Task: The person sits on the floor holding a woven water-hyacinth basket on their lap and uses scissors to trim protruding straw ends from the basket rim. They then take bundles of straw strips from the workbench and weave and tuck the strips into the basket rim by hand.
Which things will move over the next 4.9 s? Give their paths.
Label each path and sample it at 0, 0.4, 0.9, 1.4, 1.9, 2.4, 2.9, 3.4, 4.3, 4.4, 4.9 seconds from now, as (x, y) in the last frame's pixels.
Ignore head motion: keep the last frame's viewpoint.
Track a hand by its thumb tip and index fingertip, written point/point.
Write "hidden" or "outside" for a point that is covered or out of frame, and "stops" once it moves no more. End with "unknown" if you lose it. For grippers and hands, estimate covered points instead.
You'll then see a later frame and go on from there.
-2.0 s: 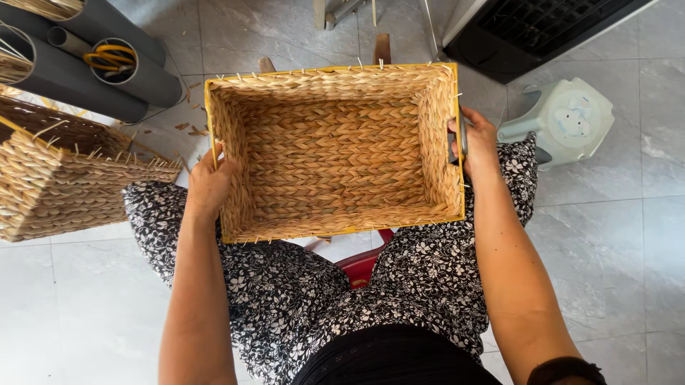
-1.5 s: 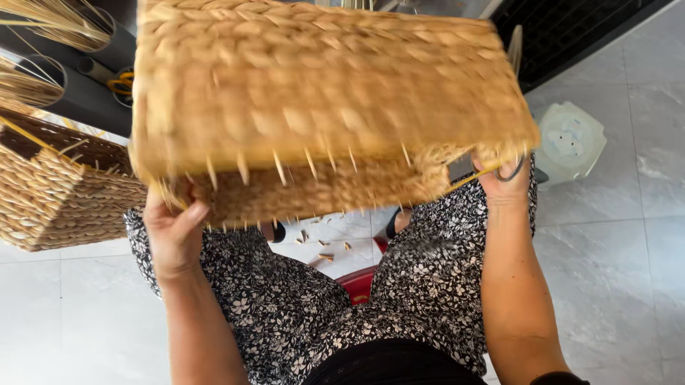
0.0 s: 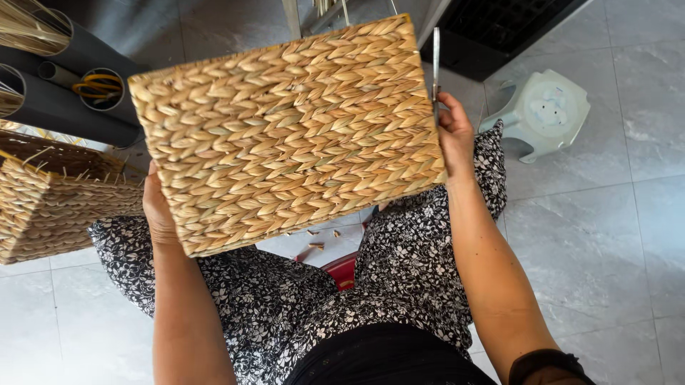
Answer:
rectangular woven basket with yellow rim: (291, 134) (302, 166) (289, 157) (305, 138) (284, 143) (288, 148) (297, 148) (297, 148) (323, 133) (328, 135) (334, 135)
metal scissors: (436, 86) (407, 113) (457, 93) (473, 92) (467, 117) (487, 191) (462, 192) (466, 174) (494, 150) (499, 146) (520, 145)
left hand: (158, 168)/(177, 147) (196, 174)/(193, 159) (111, 129)/(112, 106) (186, 111)/(162, 88) (418, 160)/(444, 152) (415, 159)/(418, 151) (434, 124)/(432, 123) (371, 151)/(370, 145) (106, 168)/(90, 149) (139, 163)/(107, 147) (204, 167)/(196, 127)
right hand: (427, 119)/(436, 93) (411, 139)/(413, 116) (447, 117)/(465, 83) (456, 119)/(478, 88) (457, 144)/(473, 107) (497, 227)/(503, 180) (485, 221)/(472, 177) (483, 207)/(475, 163) (490, 173)/(492, 146) (496, 168)/(493, 145) (513, 167)/(509, 147)

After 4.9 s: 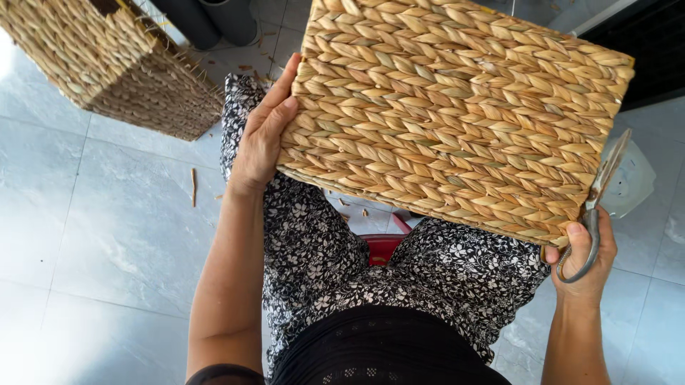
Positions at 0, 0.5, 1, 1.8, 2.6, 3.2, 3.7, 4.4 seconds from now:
rectangular woven basket with yellow rim: (449, 120) (468, 135) (473, 127) (452, 145) (428, 105) (435, 82) (422, 95) (424, 93)
metal scissors: (592, 205) (590, 233) (639, 246) (645, 193) (582, 169) (575, 164) (553, 156) (544, 149)
left hand: (293, 100)/(297, 57) (303, 142)/(299, 92) (295, 170)/(291, 127) (319, 19)/outside (241, 78)/(252, 60) (263, 88)/(288, 59) (262, 114)/(274, 109) (376, 160)/(388, 160)
right hand: (576, 223)/(578, 203) (562, 251)/(574, 230) (611, 246)/(635, 229) (592, 193)/(631, 173) (565, 172)/(554, 147) (561, 164)/(560, 143) (536, 154)/(535, 147) (532, 147)/(529, 137)

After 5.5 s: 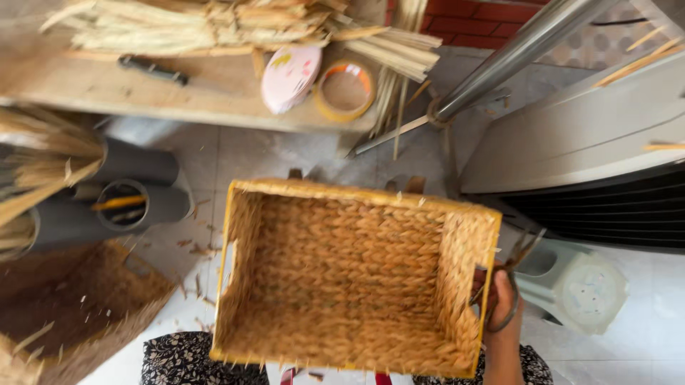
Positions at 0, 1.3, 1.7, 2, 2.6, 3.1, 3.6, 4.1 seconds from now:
rectangular woven basket with yellow rim: (353, 278) (363, 233) stops
metal scissors: (507, 273) (488, 262) (522, 263) (383, 234) (286, 138) (238, 61) (235, 66) (235, 66)
dark wooden stool: (355, 182) (331, 288) stops
left hand: (350, 354)/(347, 333) (336, 343)/(339, 324) (248, 310)/(260, 286) (207, 150)/(217, 141) (247, 126)/(255, 122) (265, 122)/(265, 109) (269, 115)/(246, 97) (271, 125)/(266, 111)
right hand: (504, 271)/(488, 260) (469, 243)/(486, 222) (487, 261)/(522, 245) (378, 254)/(388, 220) (304, 158)/(303, 126) (248, 83)/(253, 49) outside outside

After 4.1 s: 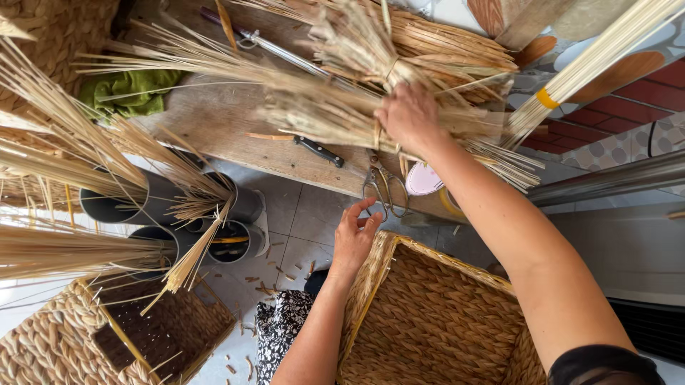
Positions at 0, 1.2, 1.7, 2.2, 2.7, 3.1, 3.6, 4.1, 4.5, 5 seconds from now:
rectangular woven basket with yellow rim: (439, 321) (439, 321) (439, 321) (439, 321) (439, 321) (439, 321) (439, 321) (452, 311) (478, 348) (493, 343)
tied bundle of wide straw strips: (391, 75) hidden outside outside outside outside outside outside stops
orange-brown straw strip: hidden hidden hidden hidden outside outside outside outside (583, 381) (648, 334)
left hand: (379, 215)/(372, 199) (353, 192)/(343, 178) (423, 326)/(430, 273) outside/(475, 323) (436, 337)/(429, 296) (437, 326)/(434, 288) (442, 293)/(417, 254) (343, 285)/(343, 262) (385, 374)/(382, 354) outside

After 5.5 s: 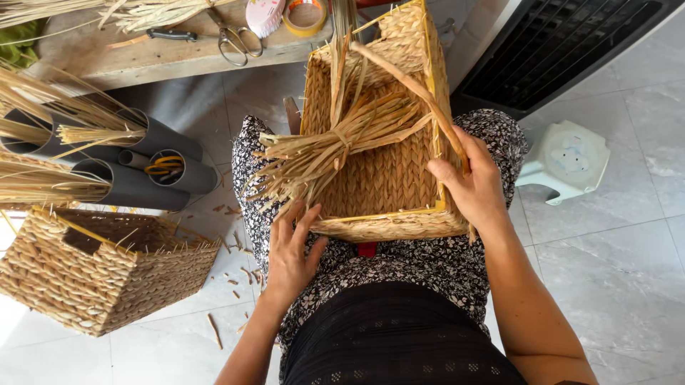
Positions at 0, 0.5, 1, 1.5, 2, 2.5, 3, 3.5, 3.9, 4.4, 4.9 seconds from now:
rectangular woven basket with yellow rim: (380, 128) (403, 148) (373, 153) stops
tied bundle of wide straw strips: (340, 141) (340, 141) (362, 111) (307, 133) (268, 20) (358, 33) (300, 23) outside outside (279, 18) (303, 21)
orange-brown straw strip: (441, 118) (537, 103) (481, 127) (473, 124) (540, 108) (366, 45) (365, 31) (357, 120) (532, 65) (396, 57) (416, 44)
handful of pale straw strips: hidden hidden hidden hidden hidden hidden hidden hidden (546, 141) (457, 106) (430, 131)
left hand: (319, 235)/(312, 209) (341, 217)/(342, 195) (382, 159)/(362, 122) (311, 142)/(310, 128) (271, 40)/(296, 20) (328, 27)/outside (312, 28)/(318, 15) outside outside (291, 29)/outside (317, 22)/(319, 8)
right hand: (430, 162)/(448, 125) (486, 168)/(478, 133) (459, 174)/(445, 151) (452, 174)/(439, 152) (483, 149)/(480, 129) (397, 112)/(403, 73) (392, 114)/(394, 96) (414, 137)/(416, 143) (550, 124)/(534, 117) (399, 133)/(402, 114) (400, 132)/(409, 123)

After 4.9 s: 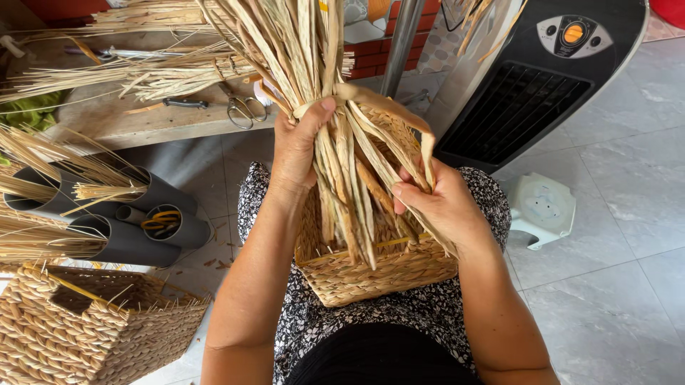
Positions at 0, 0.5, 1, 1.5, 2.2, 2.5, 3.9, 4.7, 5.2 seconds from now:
tied bundle of wide straw strips: (316, 102) (308, 102) (275, 94) (280, 101) (305, 103) (300, 105) (202, 19) hidden hidden
orange-brown straw strip: (407, 118) (385, 128) (410, 124) (417, 105) (330, 144) (316, 174) (431, 145) (401, 135) (478, 158)
handful of pale straw strips: (423, 187) (427, 191) (453, 176) (436, 177) (410, 180) (403, 180) (470, 174) (352, 155) (374, 208)
left hand: (326, 102)/(325, 90) (321, 94)/(315, 86) (288, 87)/(282, 77) (292, 92)/(290, 83) (307, 103)/(299, 88) (307, 98)/(300, 87) (301, 94)/(305, 87) (364, 140)/(356, 136) (378, 224)/(360, 210)
right hand: (397, 188)/(404, 180) (401, 191)/(405, 181) (430, 176)/(420, 177) (414, 182)/(409, 178) (374, 185)/(393, 165) (376, 189)/(387, 182) (459, 177)/(451, 183) (405, 168)/(405, 171) (489, 196)/(483, 188)

